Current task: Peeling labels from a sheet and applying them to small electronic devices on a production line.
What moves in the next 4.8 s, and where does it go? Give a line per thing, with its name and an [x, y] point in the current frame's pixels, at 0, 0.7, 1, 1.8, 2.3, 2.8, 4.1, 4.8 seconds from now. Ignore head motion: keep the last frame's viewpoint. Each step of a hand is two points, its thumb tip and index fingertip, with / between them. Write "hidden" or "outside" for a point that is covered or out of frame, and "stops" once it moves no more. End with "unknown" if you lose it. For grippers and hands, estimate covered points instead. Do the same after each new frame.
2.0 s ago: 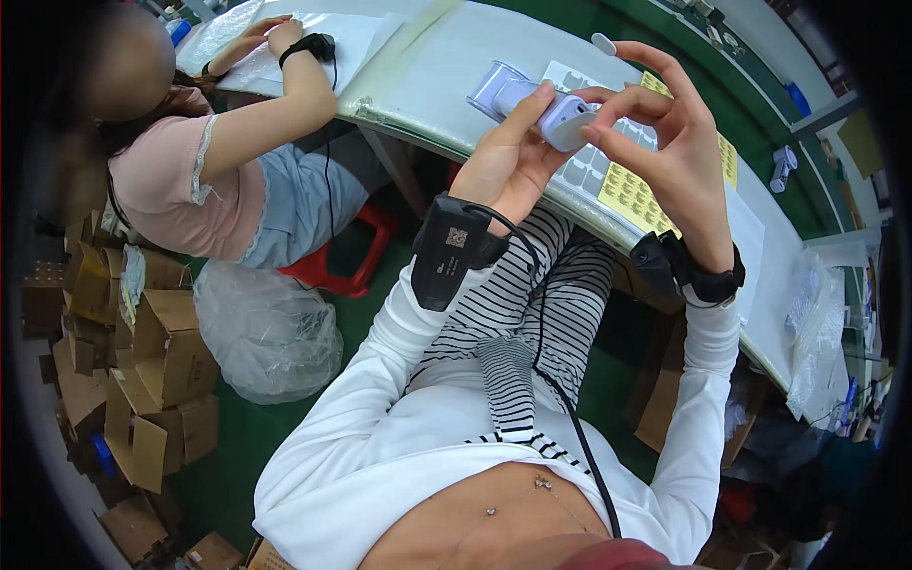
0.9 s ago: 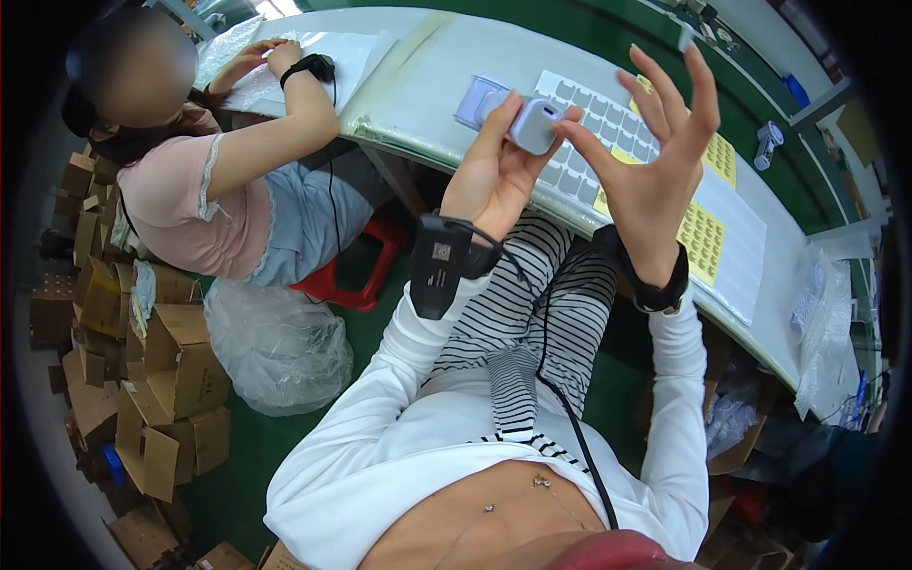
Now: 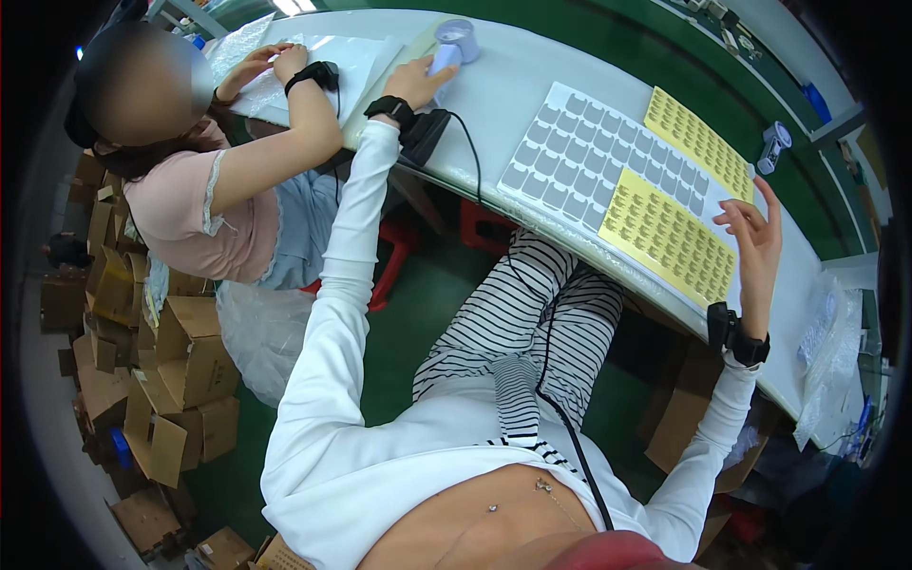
lavender handheld fan: [449, 53] [405, 59] stops
lavender handheld fan: [772, 147] [762, 136] [716, 123] [616, 160] [620, 165] [619, 165] [616, 167] [629, 178]
small clear printed label: hidden hidden hidden hidden hidden hidden [650, 198] [630, 229]
left hand: [456, 69]/[432, 61] [404, 84]/[402, 64] [576, 185]/[587, 157] [611, 177]/[600, 168] [614, 182]/[602, 172] [614, 183]/[600, 171] [614, 183]/[601, 167] [606, 140]/[629, 156]
right hand: [731, 205]/[750, 173] [762, 144]/[790, 133] [741, 189]/[756, 155] [653, 188]/[658, 192] [654, 187]/[658, 185] [652, 186]/[658, 185] [662, 193]/[663, 192] [646, 232]/[648, 218]

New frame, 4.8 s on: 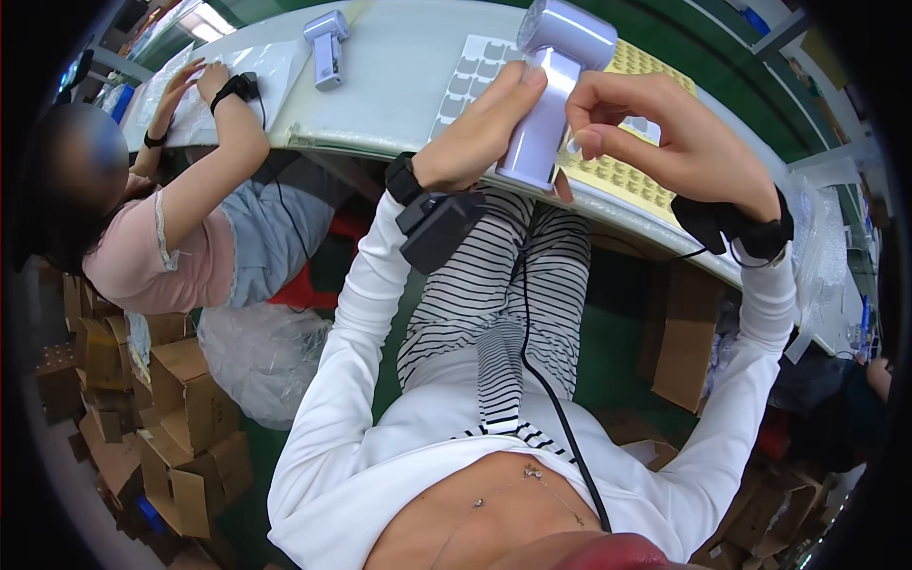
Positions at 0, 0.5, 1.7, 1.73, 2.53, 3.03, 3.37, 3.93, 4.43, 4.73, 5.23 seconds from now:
lavender handheld fan: [550, 85] [539, 87] [405, 104] [403, 111] [410, 149] [408, 148] [410, 150] [417, 151] [444, 113] [449, 106] [435, 102]
gray sticker label: hidden hidden hidden hidden hidden hidden hidden hidden [650, 131] [502, 124] [485, 116]
small clear printed label: [571, 145] [536, 165] [432, 170] [429, 177] [437, 221] [430, 221] [432, 222] [437, 219] hidden hidden hidden
left hand: [528, 67]/[560, 83] [528, 65]/[548, 73] [387, 107]/[440, 122] [385, 115]/[438, 135] [398, 157]/[427, 150] [398, 158]/[428, 152] [395, 159]/[432, 159] [415, 168]/[450, 163] [448, 102]/[484, 99] [447, 85]/[479, 76] [432, 79]/[467, 69]
right hand: [588, 143]/[588, 131] [550, 151]/[562, 133] [625, 111]/[623, 81] [641, 100]/[641, 74] [646, 107]/[653, 84] [648, 106]/[654, 87] [648, 106]/[654, 83] [651, 105]/[652, 67] [659, 127]/[700, 73] [517, 124]/[545, 40] [497, 115]/[525, 33]

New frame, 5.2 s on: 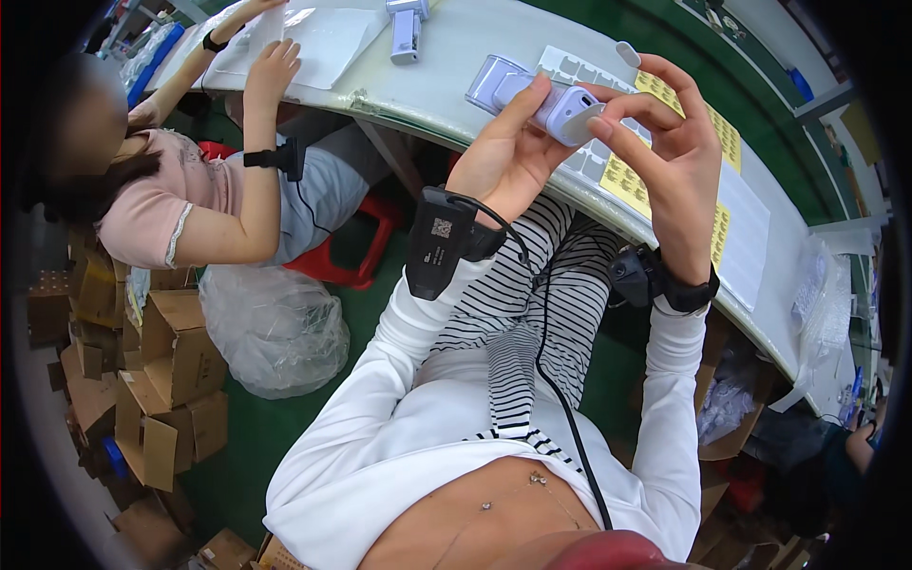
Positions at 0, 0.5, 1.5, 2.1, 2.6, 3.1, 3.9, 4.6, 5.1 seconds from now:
lavender handheld fan: [534, 100] [534, 101] [530, 108] [468, 92] [456, 21] stops
gray sticker label: [580, 125] [577, 125] [553, 125] [500, 128] hidden hidden hidden hidden hidden
left hand: [531, 78]/[559, 77] [532, 75]/[558, 78] [512, 84]/[553, 89] [474, 81]/[500, 85] [464, 39]/[441, 34] [499, 62]/[487, 52] [627, 211]/[642, 184] stops
right hand: [594, 128]/[629, 61] [591, 127]/[623, 59] [593, 94]/[691, 58] [503, 185]/[580, 95] [547, 136]/[600, 88] [599, 153]/[621, 119] [675, 213]/[692, 183] [671, 162]/[673, 165] [674, 163]/[675, 164]

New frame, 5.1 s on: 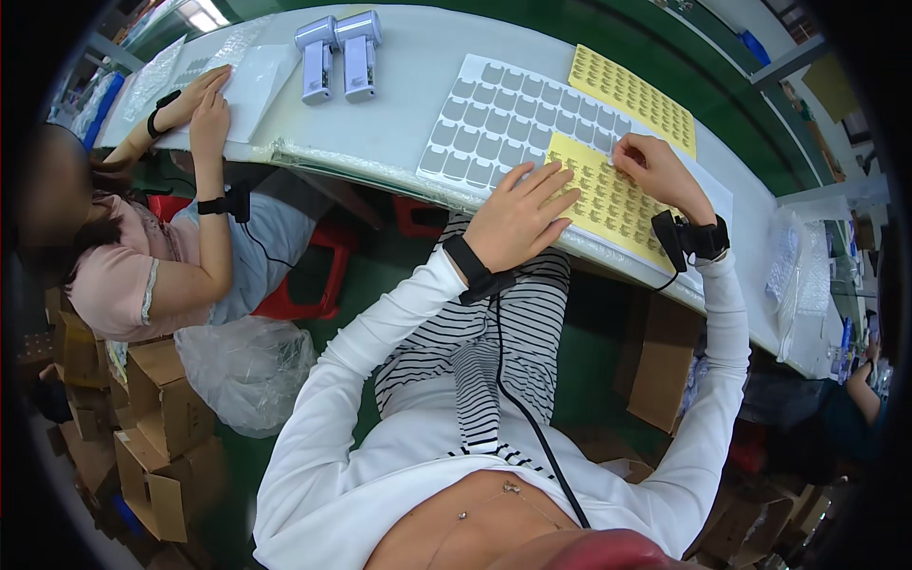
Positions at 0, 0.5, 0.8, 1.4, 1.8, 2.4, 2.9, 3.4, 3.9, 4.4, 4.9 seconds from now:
left hand: [564, 222]/[577, 192] [563, 221]/[575, 191] [563, 221]/[574, 192] [568, 215]/[577, 187] [571, 242]/[594, 190] [595, 200]/[603, 175] [582, 196]/[591, 173] [581, 198]/[589, 176] [579, 200]/[588, 177] [579, 197]/[589, 174] [581, 197]/[592, 169]

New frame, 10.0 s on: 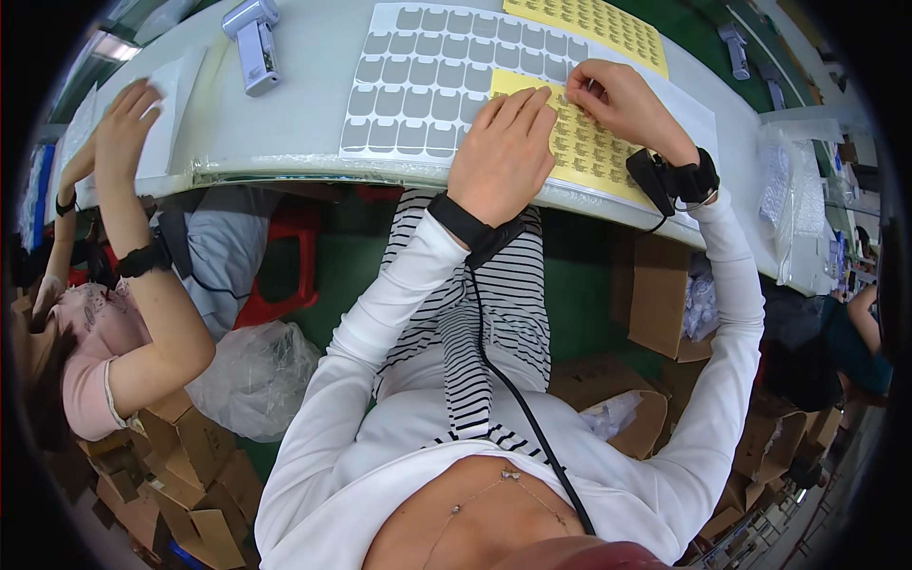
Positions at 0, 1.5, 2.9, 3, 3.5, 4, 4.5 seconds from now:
lavender handheld fan: [735, 50] [724, 27] [419, 81] [447, 90] [479, 109] [462, 101] [389, 77]
small clear printed label: [566, 94] hidden [529, 148] [508, 157] [505, 190] [494, 173] hidden
left hand: [546, 138]/[547, 117] [525, 142]/[533, 120] [383, 66]/[441, 77] [405, 69]/[472, 89] [442, 68]/[493, 96] [444, 78]/[479, 93] [468, 156]/[431, 88]
right hand: [575, 87]/[581, 87] [725, 32]/[737, 22] [556, 132]/[547, 116] [519, 155]/[520, 131] [528, 170]/[534, 143] [536, 142]/[538, 124] [606, 61]/[609, 32]

